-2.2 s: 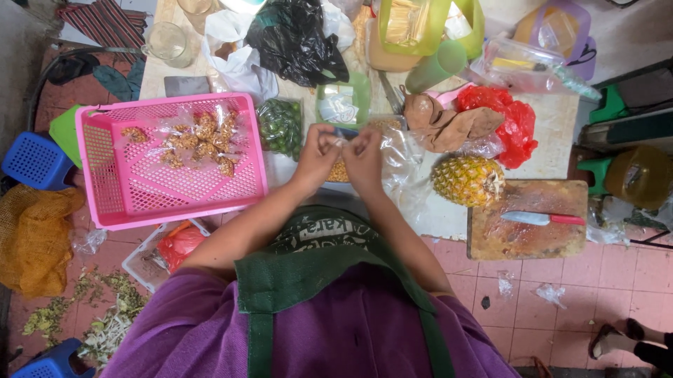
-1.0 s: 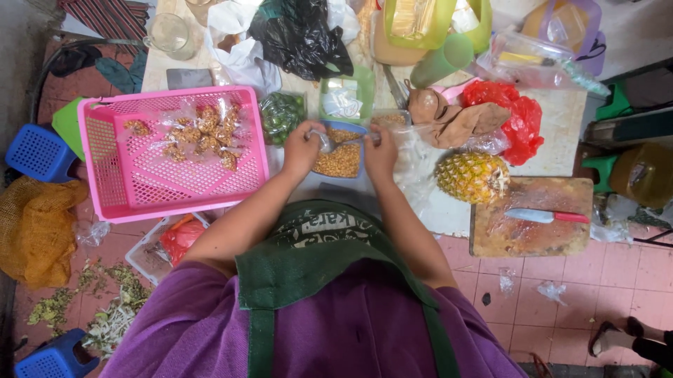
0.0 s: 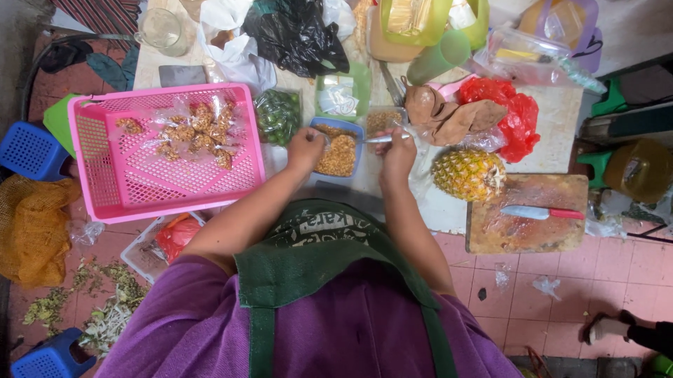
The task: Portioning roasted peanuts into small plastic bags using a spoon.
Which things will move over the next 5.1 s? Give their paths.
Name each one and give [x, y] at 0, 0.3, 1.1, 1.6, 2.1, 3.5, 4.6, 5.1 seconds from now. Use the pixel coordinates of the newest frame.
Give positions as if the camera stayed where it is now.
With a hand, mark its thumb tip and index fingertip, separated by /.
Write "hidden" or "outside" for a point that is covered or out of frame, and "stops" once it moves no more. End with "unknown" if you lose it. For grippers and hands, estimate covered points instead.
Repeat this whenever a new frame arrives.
metal spoon: [380, 139] [346, 155] [356, 156] [357, 147] [360, 138] stops
small clear plastic bag: [319, 139] [328, 154] [330, 151] [331, 154] [336, 152] [341, 156] [343, 155] [337, 147]
left hand: [321, 136]/[319, 135] [332, 139]/[333, 139] [333, 148]/[334, 142] [330, 139]/[335, 139] [336, 145]/[339, 141] [336, 161]/[337, 125] [340, 155]/[343, 159] [334, 134]/[338, 126]
right hand: [398, 129]/[390, 130] [360, 141]/[357, 143] [376, 145]/[371, 147] [373, 149]/[366, 148] [338, 154]/[344, 140] [343, 156]/[345, 149] [347, 162]/[346, 157] [344, 157]/[339, 167]

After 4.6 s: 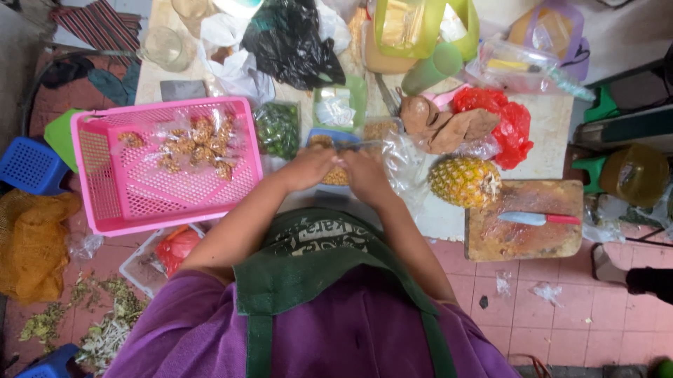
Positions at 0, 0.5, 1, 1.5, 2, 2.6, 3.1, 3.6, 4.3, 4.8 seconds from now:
small clear plastic bag: [338, 158] [331, 150] [339, 156] [338, 150] [339, 157] [332, 162] [202, 130] hidden hidden hidden
small clear plastic bag: hidden hidden hidden hidden hidden hidden hidden [326, 102] [346, 106] [332, 108]
left hand: [334, 158]/[338, 162] [328, 137]/[332, 129] [340, 156]/[342, 152] [338, 147]/[341, 144] [338, 159]/[343, 160] [333, 156]/[340, 162] [234, 140]/[222, 120] [324, 120]/[306, 67] [313, 95]/[306, 92] [311, 105]/[311, 102]
right hand: [341, 164]/[340, 159] [338, 160]/[334, 170] [352, 155]/[349, 153] [340, 157]/[345, 151] [342, 159]/[348, 154] [344, 156]/[343, 156] [338, 113]/[329, 106] [332, 111]/[335, 105] [374, 108]/[378, 106] [354, 105]/[362, 107]

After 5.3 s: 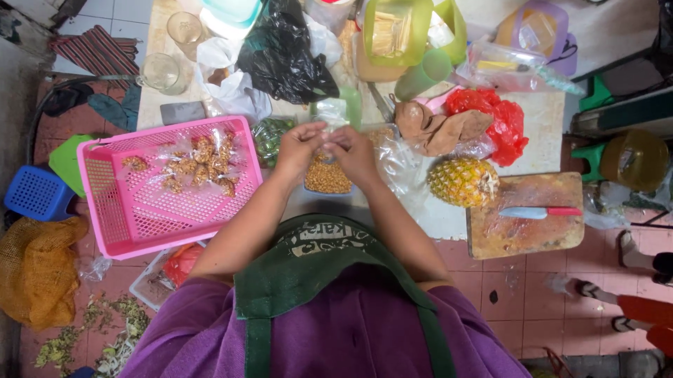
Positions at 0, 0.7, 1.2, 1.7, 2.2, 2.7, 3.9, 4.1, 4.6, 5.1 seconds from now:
metal spoon: hidden hidden hidden hidden hidden hidden [343, 143] [352, 140] [371, 146] [359, 153]
small clear plastic bag: [329, 136] [333, 144] [336, 139] [330, 142] [327, 144] [325, 145] [309, 145] [310, 145] [313, 151] [326, 166]
left hand: [325, 136]/[326, 125] [327, 137]/[323, 130] [333, 151]/[329, 121] [327, 152]/[326, 126] [313, 150]/[312, 132] [322, 148]/[322, 143] [308, 140]/[309, 136] [311, 140]/[311, 137] [316, 146]/[313, 146] [321, 144]/[328, 146]
right hand: [326, 146]/[328, 137] [339, 144]/[344, 146] [341, 149]/[348, 137] [333, 157]/[334, 126] [343, 140]/[340, 132] [325, 151]/[328, 144] [354, 143]/[359, 136] [365, 136]/[361, 135] [385, 136]/[380, 137] [348, 151]/[343, 152]

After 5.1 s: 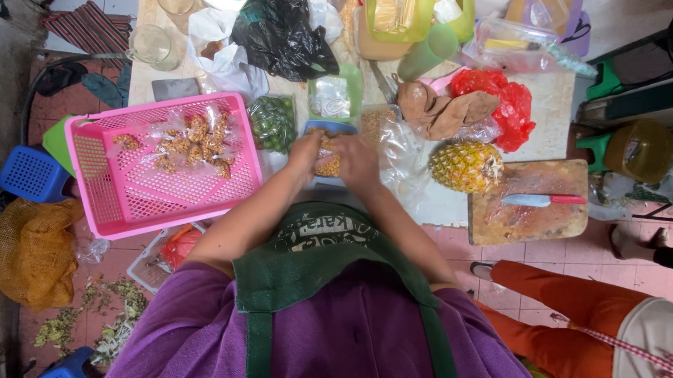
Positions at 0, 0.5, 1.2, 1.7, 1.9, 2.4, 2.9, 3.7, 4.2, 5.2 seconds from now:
metal spoon: [360, 142] [347, 149] [357, 132] [361, 134] [361, 134] [361, 134] [361, 134] [361, 134] [361, 134] hidden
small clear plastic bag: [325, 154] [320, 151] [321, 151] [329, 153] [332, 151] [337, 153] stops
left hand: [321, 131]/[328, 134] [322, 141]/[322, 137] [321, 140]/[321, 138] [331, 147]/[334, 144] [330, 150]/[330, 138] [337, 162]/[344, 146] [336, 159]/[338, 155] [338, 156]/[339, 156] [336, 157]/[336, 150] [336, 143]/[339, 139]
right hand: [348, 139]/[343, 140] [370, 134]/[365, 136] [374, 132]/[369, 129] [333, 151]/[337, 145] [339, 147]/[342, 144] [342, 144]/[341, 139] [351, 141]/[351, 138] [350, 145]/[351, 141] [346, 159]/[349, 162] [334, 156]/[340, 147]

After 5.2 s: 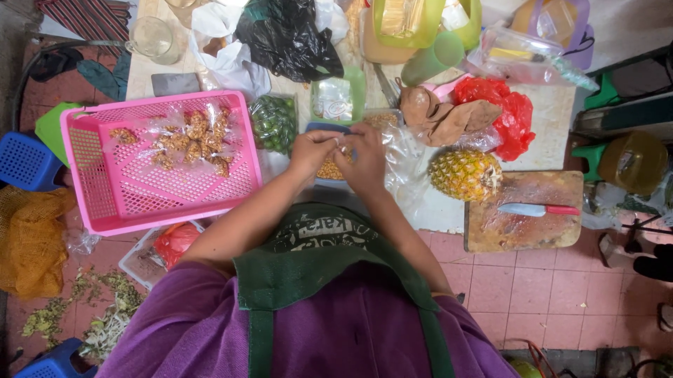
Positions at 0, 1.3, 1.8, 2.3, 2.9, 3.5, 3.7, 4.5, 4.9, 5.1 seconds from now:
small clear plastic bag: [341, 148] [344, 155] [201, 127] hidden hidden hidden hidden hidden hidden hidden
small clear plastic bag: hidden hidden [328, 100] [334, 142] [325, 133] [337, 142] stops
left hand: [338, 140]/[341, 136] [345, 154]/[351, 158] [243, 121]/[229, 109] [329, 140]/[322, 138] [303, 120]/[307, 119] [337, 137]/[336, 133] [330, 135]/[329, 131] [329, 142]/[321, 106] [327, 144]/[321, 126] [332, 145]/[329, 131]
right hand: [336, 153]/[343, 143] [362, 136]/[361, 135] [337, 115]/[326, 93] [340, 128]/[332, 130] [351, 143]/[350, 139] [346, 128]/[346, 137] [340, 142]/[348, 145] [340, 141]/[347, 130] [337, 149]/[339, 126] [335, 144]/[347, 127]

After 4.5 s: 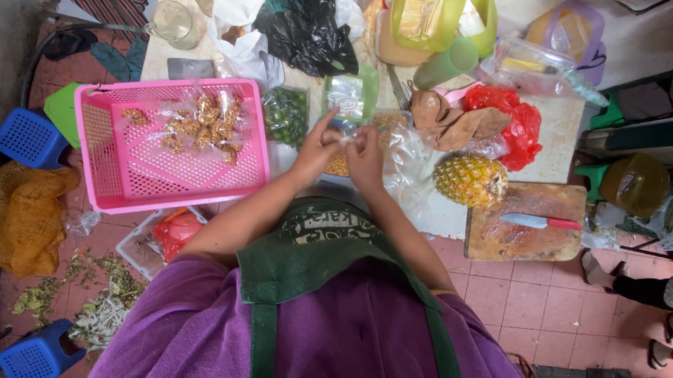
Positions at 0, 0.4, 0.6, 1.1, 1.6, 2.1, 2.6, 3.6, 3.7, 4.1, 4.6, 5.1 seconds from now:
metal spoon: hidden hidden hidden [357, 138] [361, 147] [366, 145] [374, 148] [390, 153] [374, 150] [366, 145] [366, 146] hidden
small clear plastic bag: [348, 140] [340, 143] [344, 141] [319, 134] [318, 139] [328, 156] [334, 157] [328, 154] [331, 153] [334, 154] [340, 163] [345, 155]
left hand: [340, 146]/[334, 108] [336, 147]/[332, 128] [341, 148]/[339, 134] [319, 131]/[323, 123] [319, 134]/[317, 132] [334, 138]/[335, 143] [333, 135]/[337, 139] [327, 138]/[329, 138] [327, 137]/[332, 140] [332, 139]/[335, 141] [339, 152]/[341, 146] [345, 156]/[343, 151]
right hand: [350, 144]/[358, 134] [347, 153]/[350, 130] [345, 147]/[357, 131] [372, 130]/[372, 125] [378, 137]/[373, 138] [387, 136]/[382, 137] [344, 167]/[343, 163] [413, 149]/[407, 149] [406, 147]/[400, 145] [382, 153]/[381, 150] [343, 161]/[344, 156] [348, 153]/[357, 147]

